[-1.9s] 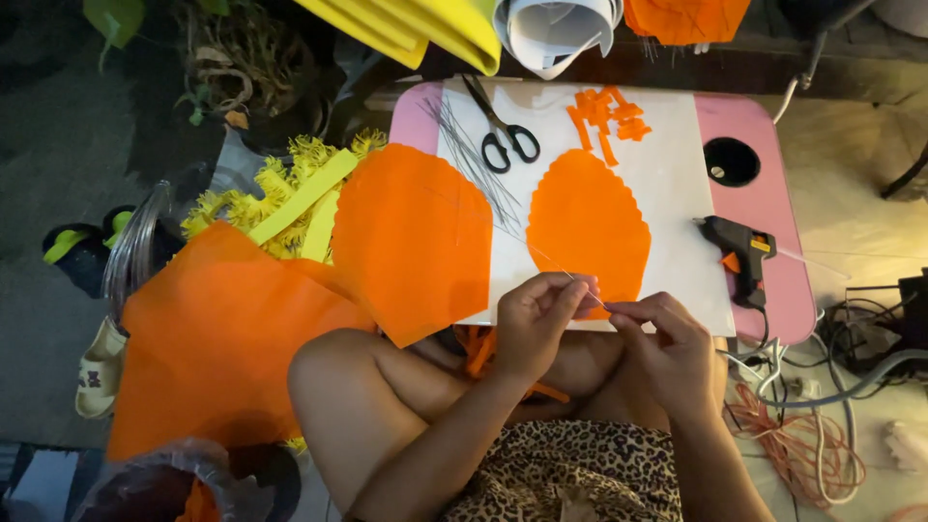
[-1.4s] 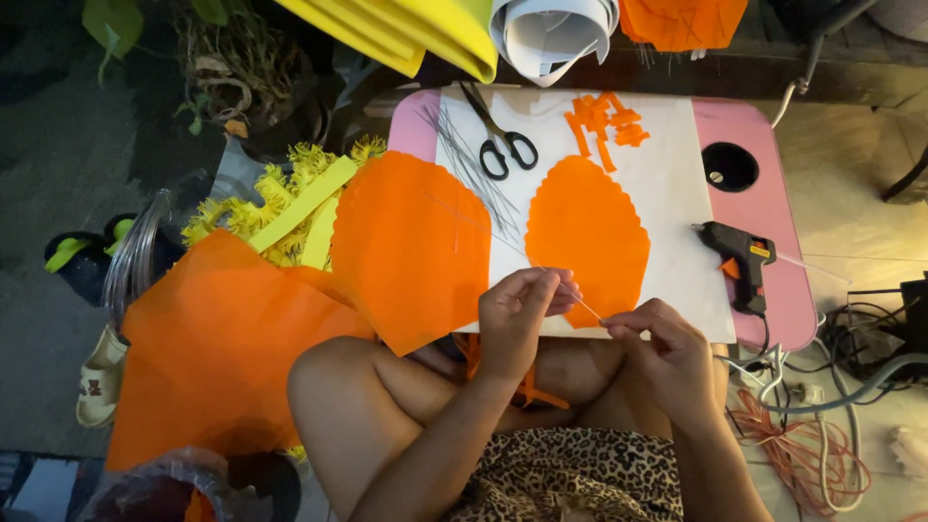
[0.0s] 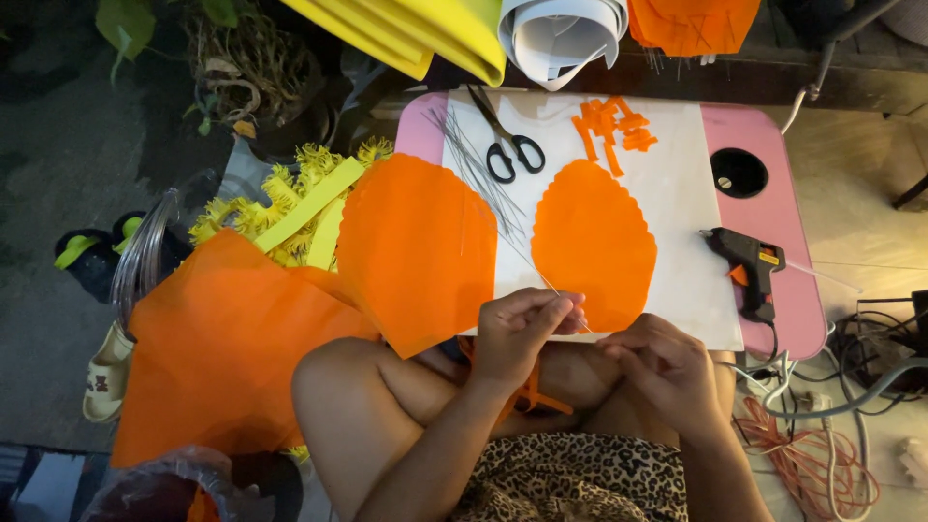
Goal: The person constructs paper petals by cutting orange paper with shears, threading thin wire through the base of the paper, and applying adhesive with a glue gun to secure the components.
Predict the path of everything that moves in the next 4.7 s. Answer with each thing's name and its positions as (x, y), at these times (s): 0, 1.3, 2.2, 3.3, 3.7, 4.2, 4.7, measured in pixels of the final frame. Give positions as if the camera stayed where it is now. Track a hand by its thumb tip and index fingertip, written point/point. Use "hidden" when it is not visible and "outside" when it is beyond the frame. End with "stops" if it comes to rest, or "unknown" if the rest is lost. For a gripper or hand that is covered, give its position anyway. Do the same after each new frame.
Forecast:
thin metal wire: (545, 280) (530, 305) (539, 286) (541, 294) (554, 301) (605, 282) (594, 284)
left hand: (567, 302)/(577, 297) (425, 244)/(424, 229) (571, 308)/(569, 304) (569, 310)/(564, 311) (574, 315)/(574, 319) (566, 299)/(569, 266) (575, 290)/(571, 254)
right hand: (610, 349)/(604, 346) (605, 352)/(600, 341) (592, 341)/(593, 334) (597, 346)/(598, 338) (614, 367)/(616, 360) (653, 361)/(642, 349) (619, 366)/(617, 346)

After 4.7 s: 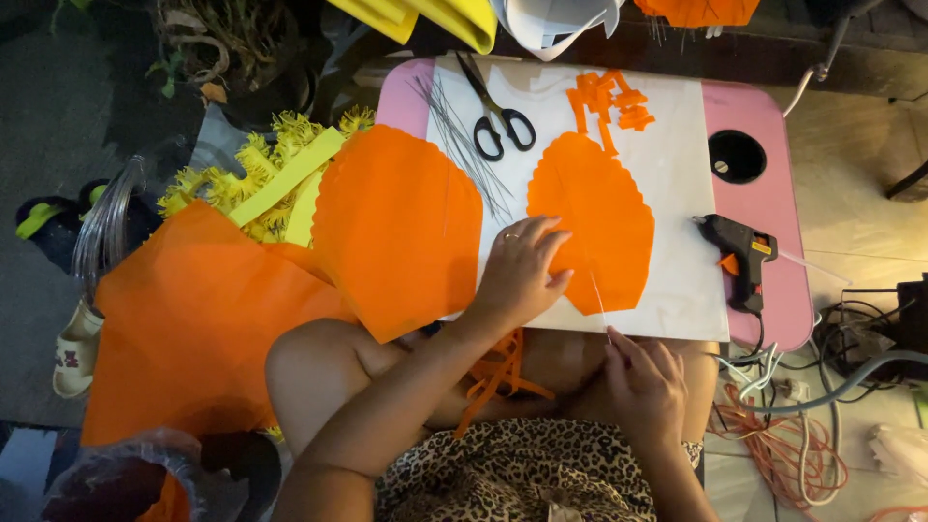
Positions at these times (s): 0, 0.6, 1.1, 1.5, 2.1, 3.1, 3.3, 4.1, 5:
black hot glue gun: (742, 251) (742, 251) (742, 251) (742, 251) (737, 255) (627, 180) (598, 173) (589, 169) (589, 163)
left hand: (570, 270)/(568, 232) (565, 261)/(570, 213) (566, 263)/(568, 215) (584, 264)/(566, 228) (581, 264)/(565, 223) (577, 271)/(563, 230) stops
right hand: (611, 348)/(610, 328) (611, 344)/(606, 327) (612, 345)/(606, 326) (603, 349)/(600, 335) (726, 289)/(760, 278) (646, 219)/(664, 203) (618, 211)/(631, 195) (612, 209)/(622, 190) (615, 203)/(619, 186)

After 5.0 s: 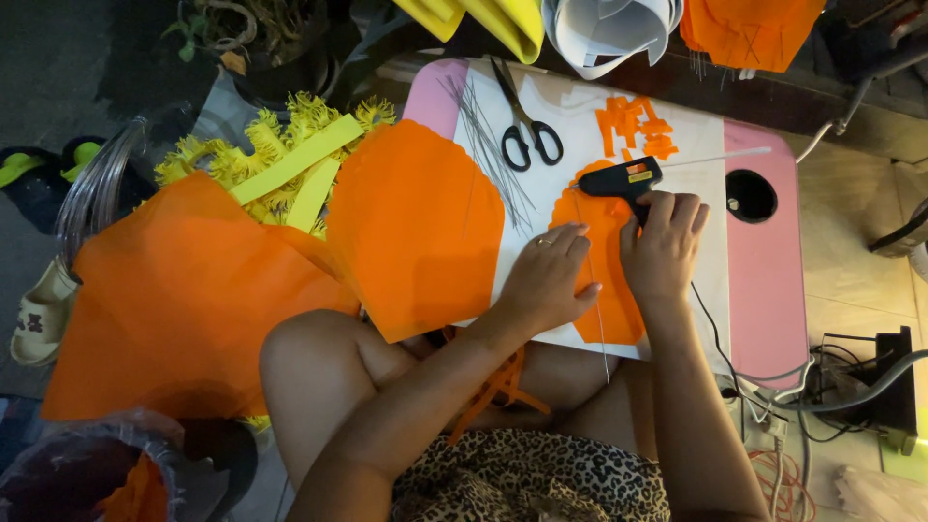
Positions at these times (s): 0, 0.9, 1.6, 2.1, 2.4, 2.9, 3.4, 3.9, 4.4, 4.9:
black hot glue gun: (628, 183) (636, 197) (634, 203) (638, 205) (639, 207) (636, 209) (749, 237) (747, 280) (754, 272) (754, 272)
right hand: (638, 225)/(647, 209) (652, 241)/(657, 222) (645, 247)/(658, 229) (650, 249)/(659, 234) (651, 249)/(660, 237) (649, 251)/(658, 238) (757, 287)/(776, 278) (746, 320)/(762, 318) (523, 385)/(528, 381) (492, 458)/(497, 463)

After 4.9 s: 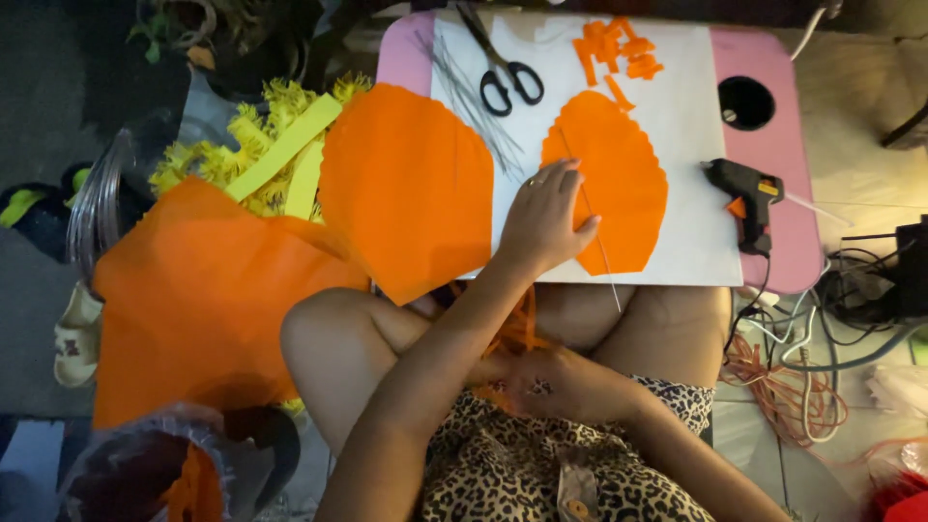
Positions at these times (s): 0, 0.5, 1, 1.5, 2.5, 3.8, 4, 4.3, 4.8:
long orange paper strip: (515, 362) (708, 225) (711, 260) (704, 315) (690, 331) (639, 355) stops
left hand: (596, 222)/(581, 182) (605, 219)/(591, 181) (611, 217)/(596, 183) (613, 212)/(599, 172) (602, 206)/(587, 171) (595, 211)/(576, 171) stops
right hand: (506, 403)/(513, 408) (712, 198)/(717, 182) (735, 242)/(723, 225) (711, 363)/(698, 348) (703, 217)/(709, 209) (574, 133)/(578, 133) stops

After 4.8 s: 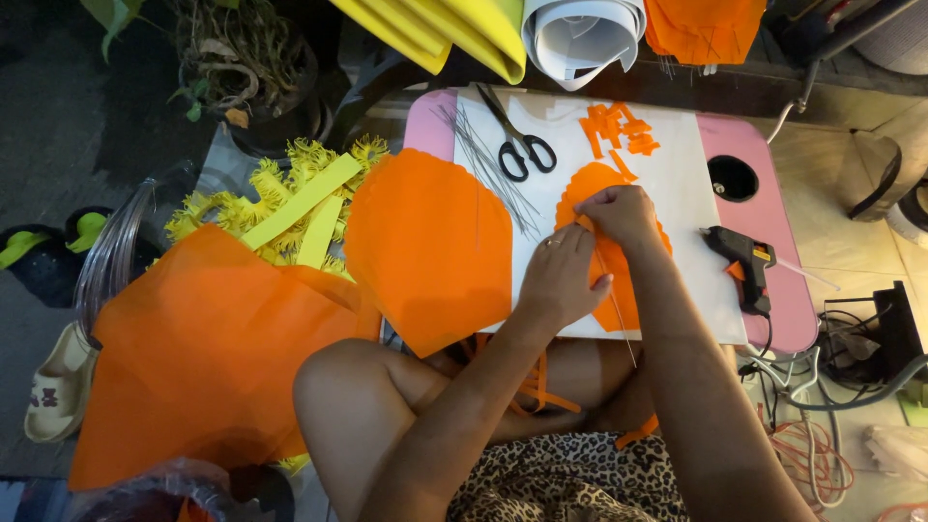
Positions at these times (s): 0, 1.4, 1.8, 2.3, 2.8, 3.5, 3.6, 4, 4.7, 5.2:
long orange paper strip: (650, 423) (673, 391) (676, 389) (679, 385) (668, 327) (669, 323) (669, 321) (677, 321) (678, 379) (672, 337)
left hand: (609, 280)/(591, 243) (615, 279)/(592, 249) (613, 278)/(594, 247) (613, 279)/(592, 250) (607, 282)/(593, 243) (608, 278)/(593, 244) (606, 276)/(593, 243) (608, 280)/(593, 243) (612, 279)/(595, 242) (585, 253)/(577, 252)
right hand: (581, 206)/(587, 210) (590, 211)/(573, 197) (591, 213)/(576, 200) (589, 211)/(572, 197) (588, 209)/(574, 203) (586, 209)/(581, 202) (582, 201)/(580, 199) (595, 200)/(583, 201) (586, 215)/(579, 219) (594, 212)/(580, 214)

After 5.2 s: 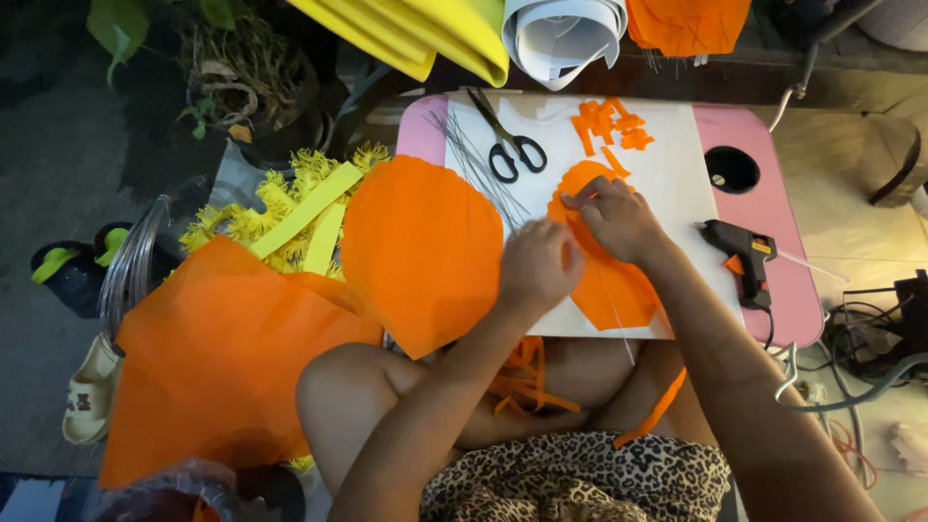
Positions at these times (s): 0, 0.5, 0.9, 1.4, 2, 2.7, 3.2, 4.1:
long orange paper strip: (668, 334) (675, 383) (677, 385) (673, 394) (641, 328) (625, 318) (625, 318) (613, 308)
left hand: (576, 252)/(568, 251) (546, 211)/(563, 197) (544, 210)/(560, 190) (540, 206)/(563, 201) (544, 210)/(559, 199) (551, 215)/(561, 196) stops
right hand: (585, 209)/(574, 212) (581, 213)/(572, 210) (583, 215)/(571, 208) (576, 230)/(559, 208) (576, 229)/(577, 213) (591, 243)/(582, 229) (592, 245)/(587, 234) (596, 272)/(590, 254)

